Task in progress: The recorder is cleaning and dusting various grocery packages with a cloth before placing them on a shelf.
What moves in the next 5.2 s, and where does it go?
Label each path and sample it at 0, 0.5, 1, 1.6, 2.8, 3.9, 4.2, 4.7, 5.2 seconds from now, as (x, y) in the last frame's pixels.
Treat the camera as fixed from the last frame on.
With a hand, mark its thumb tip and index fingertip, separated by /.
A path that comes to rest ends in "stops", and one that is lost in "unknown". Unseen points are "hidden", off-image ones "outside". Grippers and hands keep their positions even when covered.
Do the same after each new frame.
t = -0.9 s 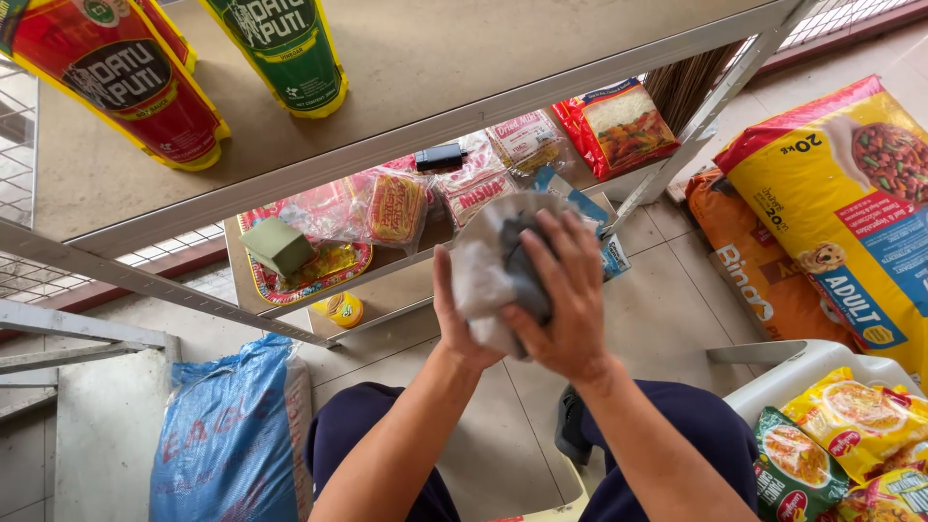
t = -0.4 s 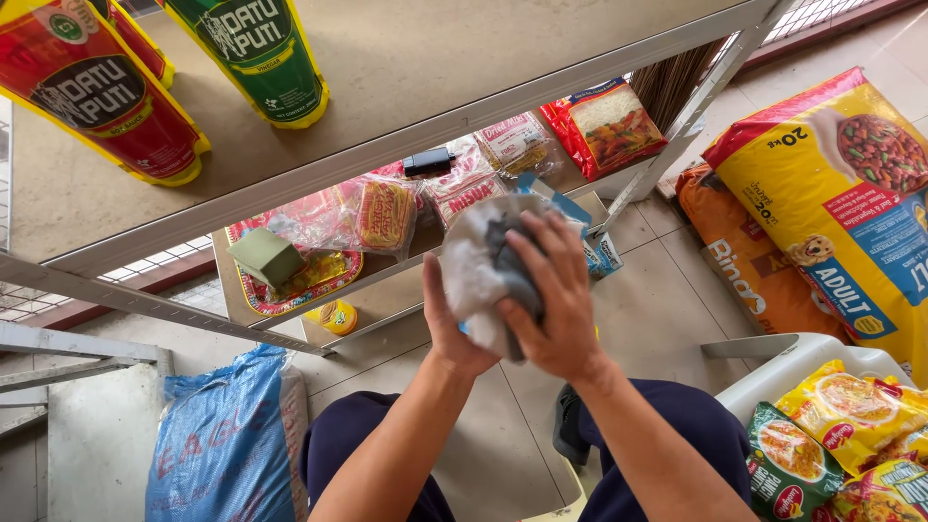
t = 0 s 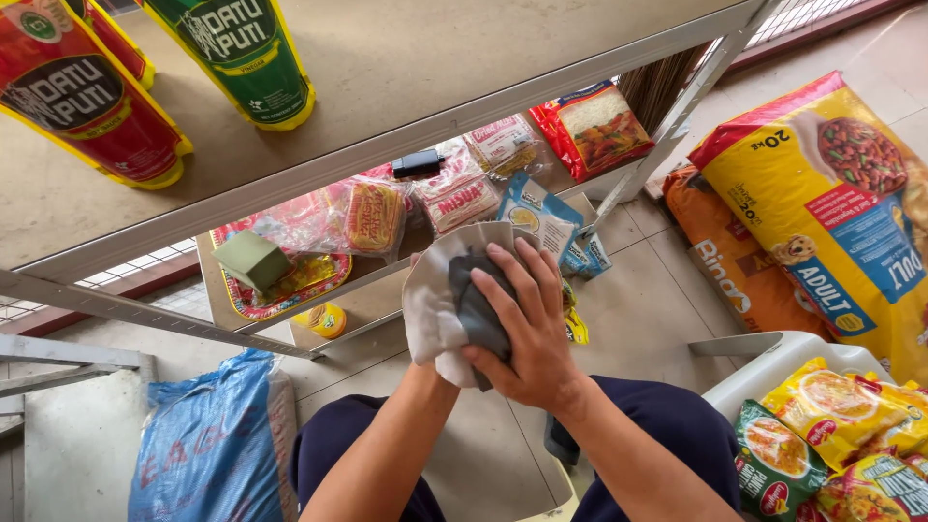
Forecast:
grey and white cleaning cloth: (457, 304) (452, 316) (454, 315) (498, 283) (481, 300) (470, 296) (549, 255) (625, 238) (587, 233)
blue Coco Mama coconut cream pouch: (534, 225) (521, 229) (526, 232) (539, 213) (542, 229) (532, 215) (536, 239) (557, 261) (531, 269)
left hand: (418, 258)/(498, 239) (406, 259)/(482, 245) (407, 263)/(495, 252) (415, 265)/(502, 248) (419, 270)/(503, 259) (411, 253)/(502, 239) (506, 286)/(524, 221) (559, 295)/(539, 241) (523, 276)/(512, 236)
right hand: (473, 335)/(493, 261) (473, 349)/(483, 277) (479, 346)/(487, 276) (502, 319)/(511, 254) (495, 331)/(510, 263) (492, 331)/(495, 265) (555, 268)/(550, 231) (640, 249)/(595, 217) (600, 241)/(582, 217)

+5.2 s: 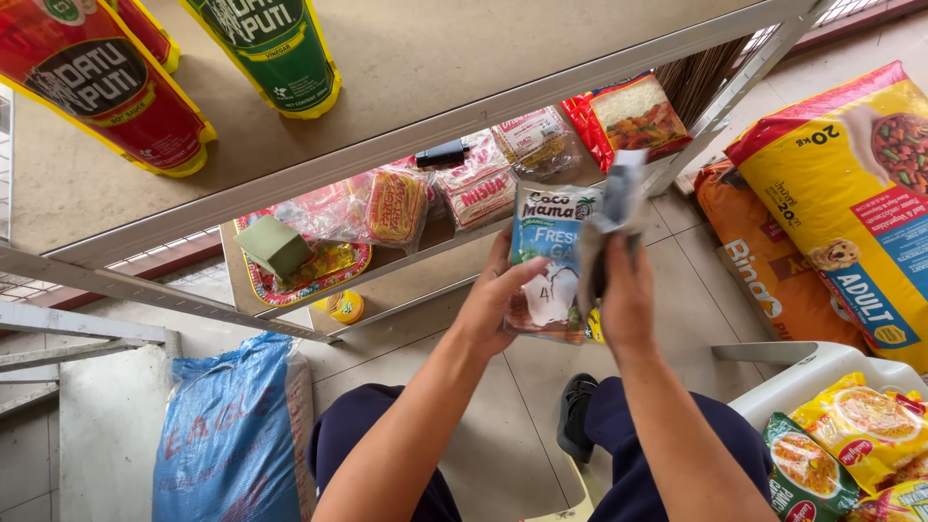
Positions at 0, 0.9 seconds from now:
grey and white cleaning cloth: (612, 225) (519, 254)
blue Coco Mama coconut cream pouch: (551, 261) (516, 293)
left hand: (543, 267)/(532, 225) (464, 225)/(535, 232)
right hand: (626, 234)/(608, 207) (523, 291)/(520, 252)

